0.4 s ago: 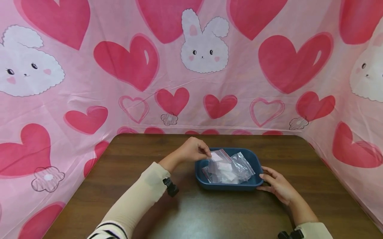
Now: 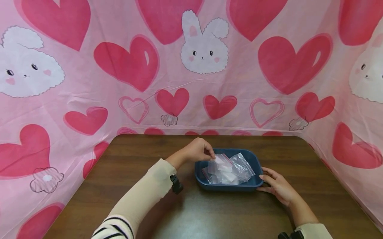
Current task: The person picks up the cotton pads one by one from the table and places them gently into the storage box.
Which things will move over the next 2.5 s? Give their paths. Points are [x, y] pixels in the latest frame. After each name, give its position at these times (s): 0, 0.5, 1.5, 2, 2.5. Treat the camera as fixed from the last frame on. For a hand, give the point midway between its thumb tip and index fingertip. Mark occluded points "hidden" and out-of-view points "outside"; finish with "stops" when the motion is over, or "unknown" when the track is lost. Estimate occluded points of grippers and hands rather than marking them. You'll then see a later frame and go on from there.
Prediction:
left hand: [214, 160] [219, 160] [212, 163] [209, 152] [205, 154]

